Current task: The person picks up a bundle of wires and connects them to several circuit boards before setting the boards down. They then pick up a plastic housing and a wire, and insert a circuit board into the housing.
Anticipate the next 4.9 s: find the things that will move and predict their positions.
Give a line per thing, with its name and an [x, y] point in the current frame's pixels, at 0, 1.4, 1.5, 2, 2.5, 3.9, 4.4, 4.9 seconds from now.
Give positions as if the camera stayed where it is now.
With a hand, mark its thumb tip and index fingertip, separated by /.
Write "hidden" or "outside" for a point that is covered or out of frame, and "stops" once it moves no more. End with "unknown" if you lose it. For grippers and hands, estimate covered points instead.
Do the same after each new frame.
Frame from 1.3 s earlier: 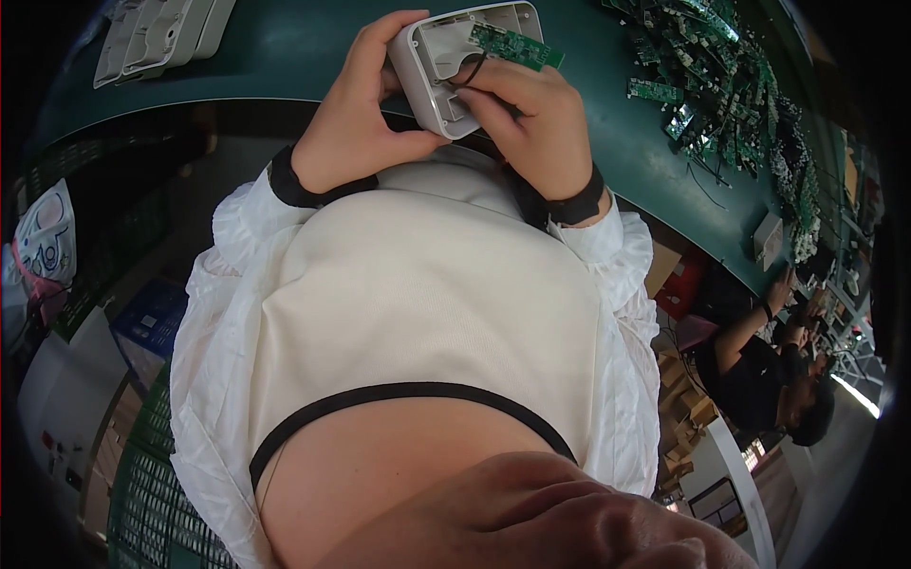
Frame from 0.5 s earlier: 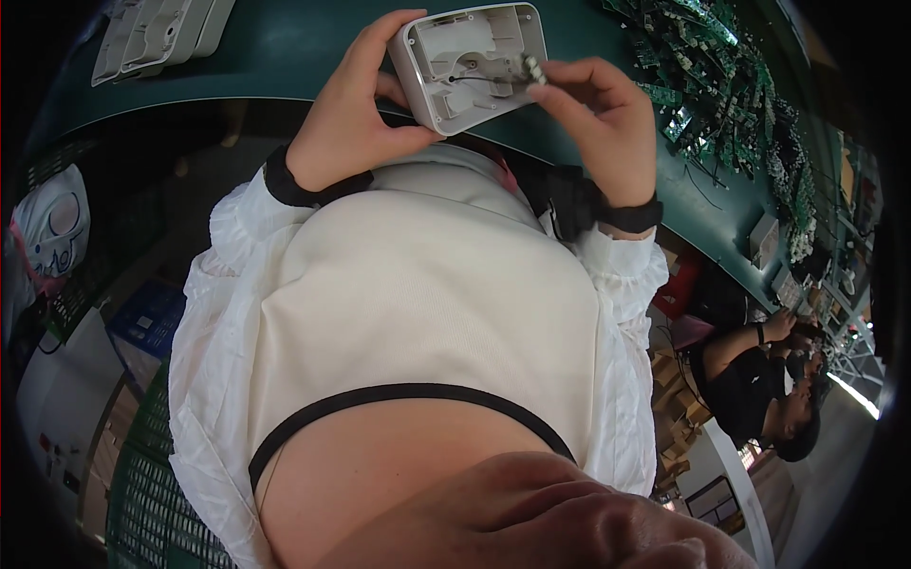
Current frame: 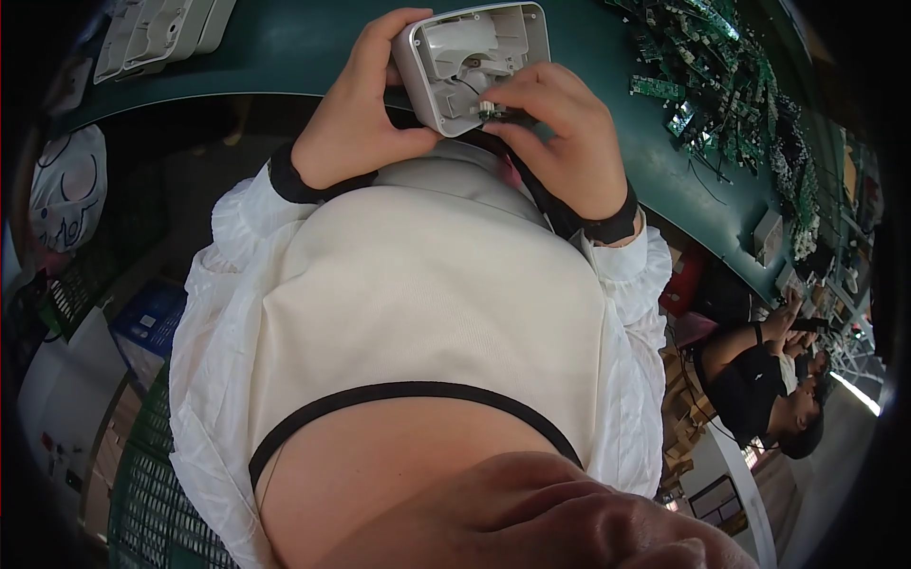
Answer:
white plastic housing: [470, 67] [607, 124] [671, 164] [744, 210] [759, 192] [817, 232] [817, 232] hidden
white plastic housing: [212, 23] [212, 23] [212, 23] [202, 3] [368, 12] [411, 19] [391, 7] [430, 17]
green circuit board with black wire: [494, 111] [575, 190] [625, 213] hidden hidden hidden hidden hidden
left hand: [441, 130]/[427, 14] [242, 28]/[184, 6] [198, 40]/[153, 30] [190, 69]/[179, 59] [303, 88]/[312, 68] [369, 105]/outside [381, 118]/outside [416, 113]/outside
right hand: [500, 130]/[488, 91] [585, 189]/[589, 176] [631, 211]/[638, 200] [728, 231]/[732, 226] [747, 216]/[749, 206] [542, 25]/[532, 15] [490, 32]/[489, 13] [497, 25]/outside

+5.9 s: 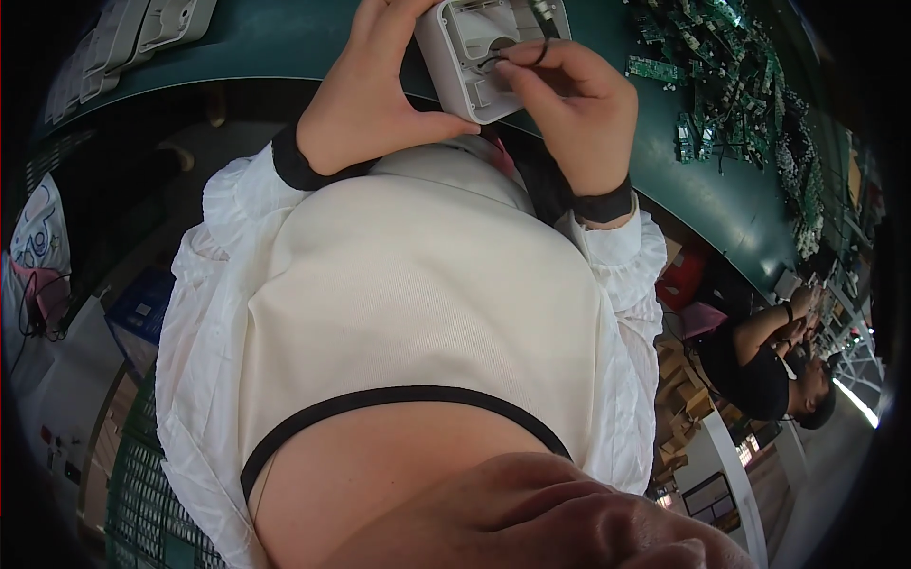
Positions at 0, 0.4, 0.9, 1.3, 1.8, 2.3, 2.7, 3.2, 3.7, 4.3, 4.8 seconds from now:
white plastic housing: [487, 54] [491, 61] [492, 66] [489, 55] [493, 62] [487, 57] [474, 51] [752, 190] [765, 232] [790, 241] [790, 241]
white plastic housing: [178, 21] [178, 21] [178, 21] [178, 21] [178, 21] [178, 21] [178, 21] outside [193, 8] outside outside
green circuit board with black wire: [542, 16] [540, 24] [527, 22] [554, 56] [508, 124] [475, 133] [471, 127] hidden hidden hidden hidden
left hand: [469, 121]/outside [474, 124]/outside [458, 129]/[454, 2] [460, 116]/outside [453, 126]/outside [439, 122]/[436, 2] [434, 120]/[428, 5] [202, 29]/[169, 22] [203, 54]/[191, 44] [258, 74]/[262, 48] [290, 74]/[298, 56]
right hand: [512, 71]/[509, 55] [496, 82]/[498, 66] [543, 42]/[551, 7] [555, 82]/[568, 41] [523, 137]/[510, 109] [491, 124]/[486, 101] [489, 118]/[475, 101] [716, 241]/[722, 226] [757, 247]/[759, 242] [799, 132]/[810, 116] [773, 106]/[763, 97]

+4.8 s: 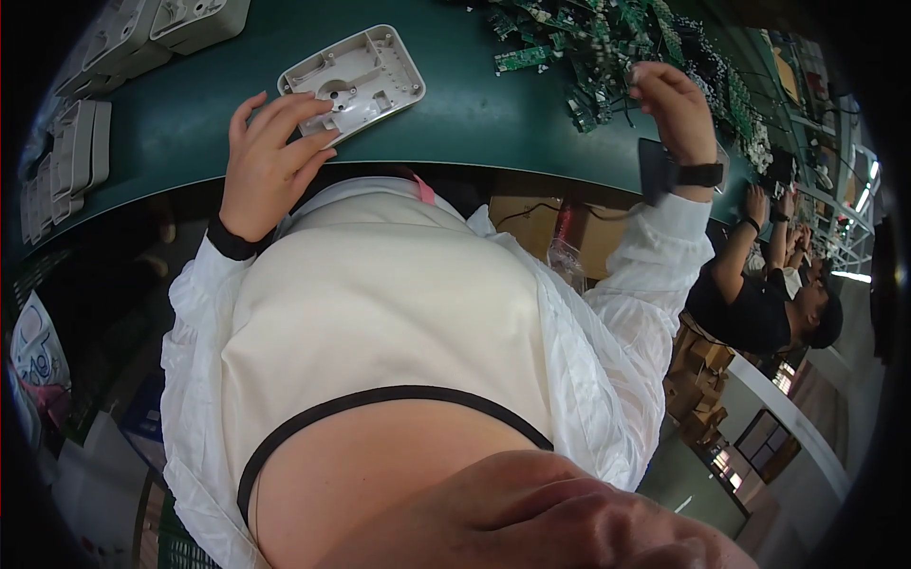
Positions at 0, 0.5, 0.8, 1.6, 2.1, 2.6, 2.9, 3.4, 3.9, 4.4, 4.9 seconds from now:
white plastic housing: [352, 85] [354, 86] [335, 86] [284, 96] [286, 99] [289, 100] [297, 95] [290, 101] [281, 109] [263, 112] [637, 148]
white plastic housing: [87, 145] [87, 145] [87, 145] [87, 145] [87, 145] [87, 145] [87, 145] [87, 145] [87, 145] [87, 145] [106, 135]
green circuit board with black wire: hidden outside outside hidden hidden hidden [389, 63] [349, 142] [341, 157] [344, 149] hidden
left hand: [324, 150]/[329, 137] [339, 148]/[303, 65] [332, 145]/[287, 61] [325, 154]/[263, 67] [325, 158]/[264, 67] [322, 160]/[267, 78] [323, 161]/[268, 76] [323, 159]/[270, 78] [318, 159]/[268, 76] [296, 159]/[247, 88] [108, 159]/[86, 162]
right hand: [640, 73]/[633, 70] outside [531, 0]/outside [338, 98]/[335, 86] [331, 106]/[326, 91] [359, 99]/[353, 82] [390, 61]/[392, 40] [358, 149]/[343, 131] [347, 148]/[340, 130] [357, 138]/[339, 136] [642, 197]/[639, 181]

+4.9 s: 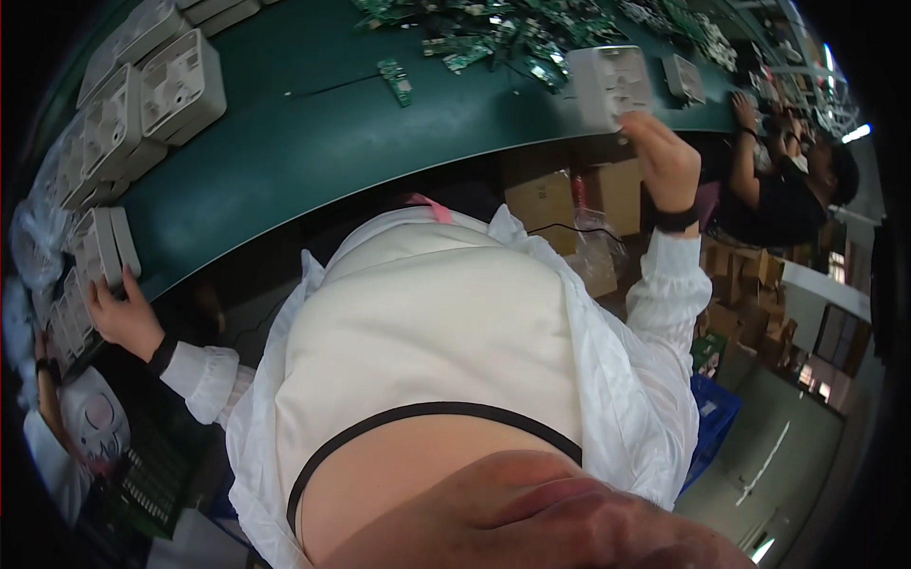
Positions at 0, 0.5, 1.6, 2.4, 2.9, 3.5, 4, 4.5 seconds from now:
white plastic housing: [609, 88] [659, 77] stops
white plastic housing: [115, 245] [121, 246] [235, 200] [269, 154] [278, 158] [288, 166] [294, 166] [297, 165]
green circuit board with black wire: [394, 81] [394, 81] hidden [419, 71] [389, 59] [358, 107] [349, 114] [352, 105]
left hand: [124, 265]/[103, 272] [142, 282]/[131, 282] [257, 260]/[249, 255] [282, 219]/[267, 198] [298, 218]/[216, 164] [309, 223]/[237, 165] stops
right hand: [637, 138]/[627, 122] [669, 100]/[665, 96] [276, 98]/[267, 78] [443, 120]/[433, 106] [347, 129]/[339, 119] [319, 180]/[314, 169] [317, 181]/[311, 172] [350, 131]/[354, 115]

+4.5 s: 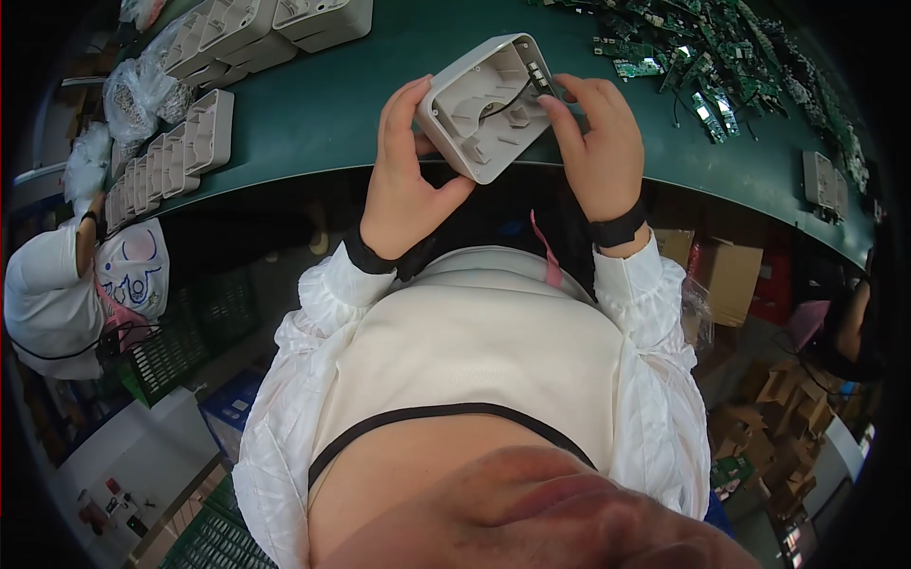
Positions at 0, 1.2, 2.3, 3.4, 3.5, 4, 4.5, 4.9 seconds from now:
white plastic housing: [487, 108] [465, 101] [473, 122] [829, 185] [824, 178] [825, 173] [822, 163] [822, 163]
white plastic housing: [209, 132] [209, 132] [209, 132] [211, 134] [214, 133] [311, 104] [518, 87] [536, 87]
green circuit board with black wire: [542, 81] [503, 160] [577, 171] hidden hidden hidden hidden hidden
left hand: [471, 174]/[430, 81] [464, 173]/[406, 79] [364, 154]/[321, 98] [227, 162]/[214, 160] [230, 162]/[220, 161] [313, 167]/[304, 160] [486, 150]/[484, 138] [504, 152]/[509, 134]
right hand: [550, 99]/[558, 86] [519, 171]/[507, 158] [572, 163]/[557, 151] [831, 199]/[833, 196] [829, 192]/[831, 190] [832, 199]/[833, 192] [722, 117]/[726, 114] [705, 82]/[698, 80]

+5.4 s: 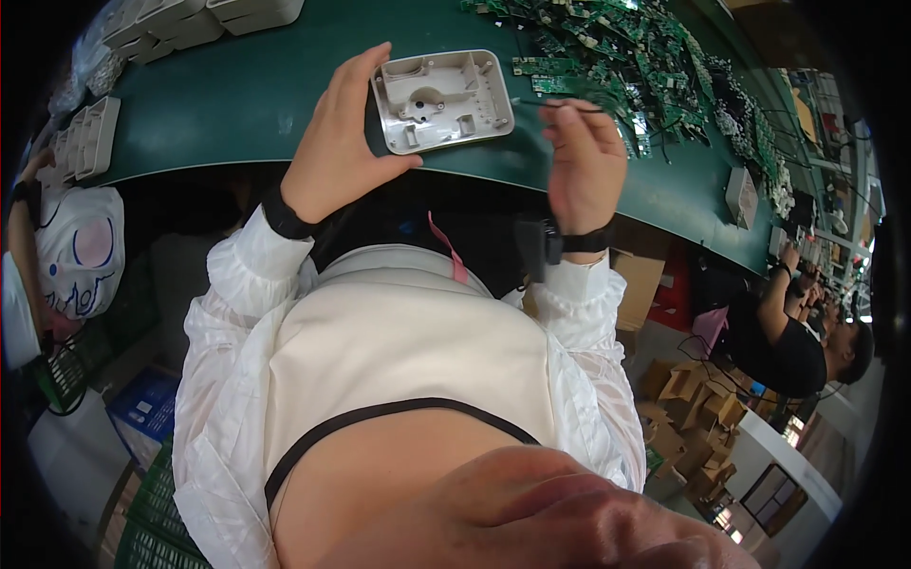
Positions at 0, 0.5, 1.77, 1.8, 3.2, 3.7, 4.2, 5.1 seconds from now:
white plastic housing: [443, 101] [442, 111] [443, 111] [442, 112] [423, 108] [487, 119] [724, 187] [734, 195]
white plastic housing: [256, 9] [256, 9] [256, 9] [256, 9] [256, 9] [256, 9] outside [352, 59]
green circuit board with black wire: [609, 94] [515, 102] [522, 118] [515, 117] [444, 181] [495, 202] hidden hidden
left hand: [412, 153]/[389, 48] [428, 166]/[400, 51] [426, 173]/[401, 62] [425, 173]/[400, 62] [418, 173]/[394, 66] [344, 64]/outside outside [318, 122]/[316, 106]
right hand: [566, 115]/[568, 100] [469, 131]/[474, 124] [503, 133]/[532, 97] [502, 140]/[529, 100] [453, 173]/[455, 155] [509, 186]/[507, 177] [711, 212]/[715, 205] [731, 198]/[734, 194]

